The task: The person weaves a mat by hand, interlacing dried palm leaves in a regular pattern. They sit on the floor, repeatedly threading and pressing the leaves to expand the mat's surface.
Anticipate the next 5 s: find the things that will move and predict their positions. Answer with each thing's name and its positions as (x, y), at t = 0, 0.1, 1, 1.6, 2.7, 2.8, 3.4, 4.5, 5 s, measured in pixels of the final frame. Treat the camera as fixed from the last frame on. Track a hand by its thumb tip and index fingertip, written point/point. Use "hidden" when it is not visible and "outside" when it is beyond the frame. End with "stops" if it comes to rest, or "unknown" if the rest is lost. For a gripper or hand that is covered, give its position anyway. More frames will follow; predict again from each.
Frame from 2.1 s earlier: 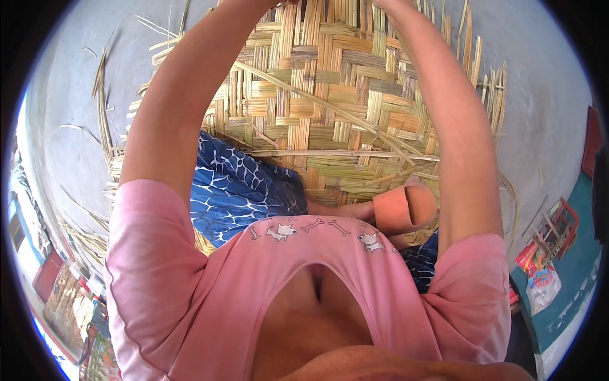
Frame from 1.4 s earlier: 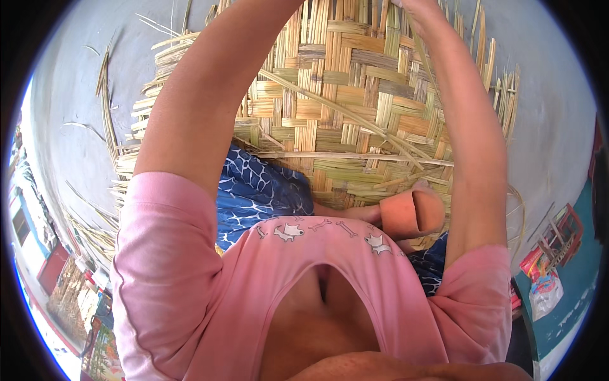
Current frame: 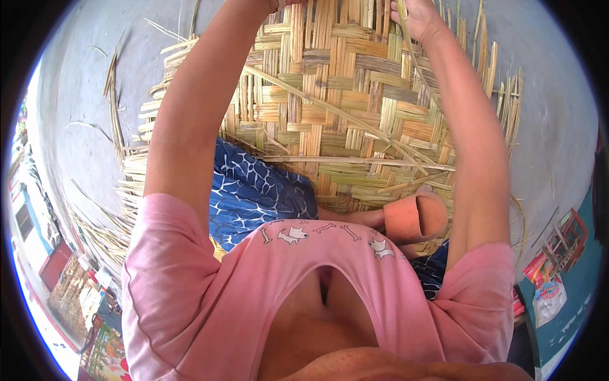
long green-yellow palm leaf strip: (411, 52) (415, 54) (433, 53) (340, 1) (288, 7) (285, 7) (304, 1) outside outside
left hand: outside outside outside outside (247, 1)/(251, 3) (247, 2)/(250, 3) outside outside outside
right hand: outside outside outside (405, 13)/(412, 17) (290, 15)/(305, 9) (289, 14)/(305, 8) (296, 9)/(309, 6) (303, 7)/(313, 2) (305, 2)/(318, 4)

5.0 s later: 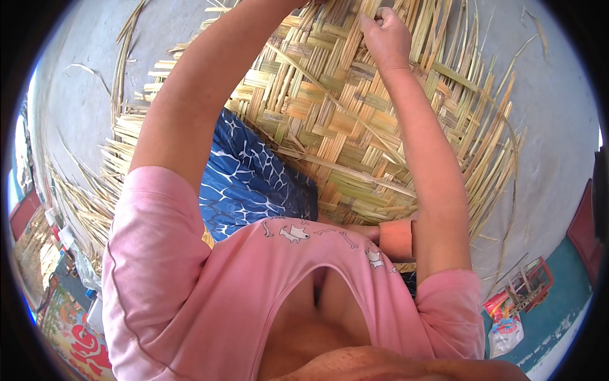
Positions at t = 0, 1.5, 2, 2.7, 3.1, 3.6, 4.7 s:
long green-yellow palm leaf strip: (369, 10) (488, 108) (491, 104) (462, 84) (480, 94) (507, 116) (533, 157)
left hand: outside (305, 1)/(287, 1) (311, 6)/(292, 7) (332, 3)/outside (459, 79)/(454, 68) (469, 81)/(461, 75) (467, 84)/(459, 79)
right hand: (360, 13)/(368, 18) (441, 61)/(448, 66) (440, 58)/(448, 64) (468, 86)/(466, 90) (491, 97)/(483, 94) (495, 100)/(489, 97) (503, 96)/(497, 95)

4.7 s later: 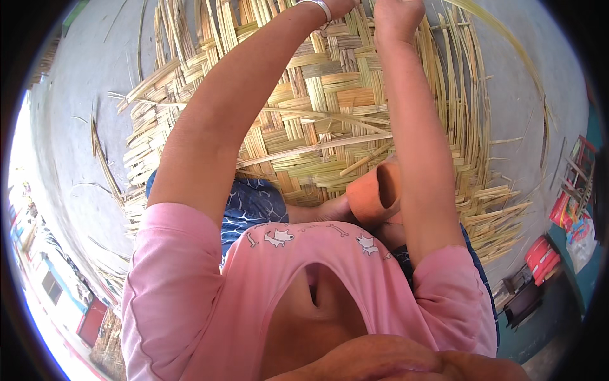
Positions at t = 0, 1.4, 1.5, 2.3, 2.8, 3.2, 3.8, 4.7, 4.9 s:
long green-yellow palm leaf strip: (481, 15) (443, 25) (446, 27) (414, 9) stops
left hand: (358, 0)/(352, 2) outside outside (299, 26)/(295, 10) (295, 34)/(298, 19) (224, 49)/(204, 31) (230, 54)/(215, 42) stops
right hand: outside outside outside outside outside outside outside outside (256, 0)/outside

